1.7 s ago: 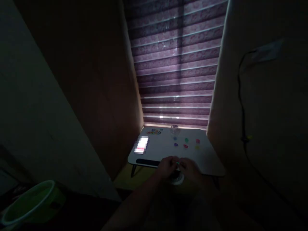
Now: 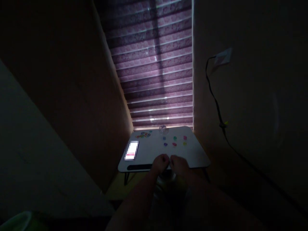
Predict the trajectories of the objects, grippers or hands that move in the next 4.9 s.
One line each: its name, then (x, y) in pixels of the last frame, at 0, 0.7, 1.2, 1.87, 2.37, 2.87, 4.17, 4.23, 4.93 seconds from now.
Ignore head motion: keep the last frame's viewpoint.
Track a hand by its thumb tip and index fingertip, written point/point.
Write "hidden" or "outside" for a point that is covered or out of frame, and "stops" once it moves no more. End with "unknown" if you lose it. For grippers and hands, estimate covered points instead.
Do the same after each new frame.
right hand: (171, 162)/(171, 163) (173, 162)/(171, 161) (171, 160)/(172, 163) (172, 161)/(171, 163) (173, 157)/(174, 161) (173, 157)/(173, 161) (178, 137)/(178, 139) (178, 136)/(178, 139) (172, 155)/(173, 158)

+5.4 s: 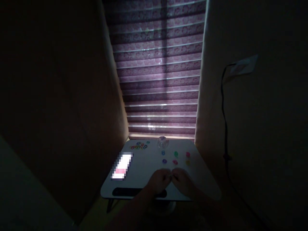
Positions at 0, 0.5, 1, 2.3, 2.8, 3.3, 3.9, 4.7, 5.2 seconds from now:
right hand: (172, 177)/(173, 181) (173, 180)/(174, 184) (173, 182)/(173, 185) (172, 183)/(170, 185) (172, 183)/(173, 187) (179, 185)/(179, 188) (175, 185)/(175, 187) unknown

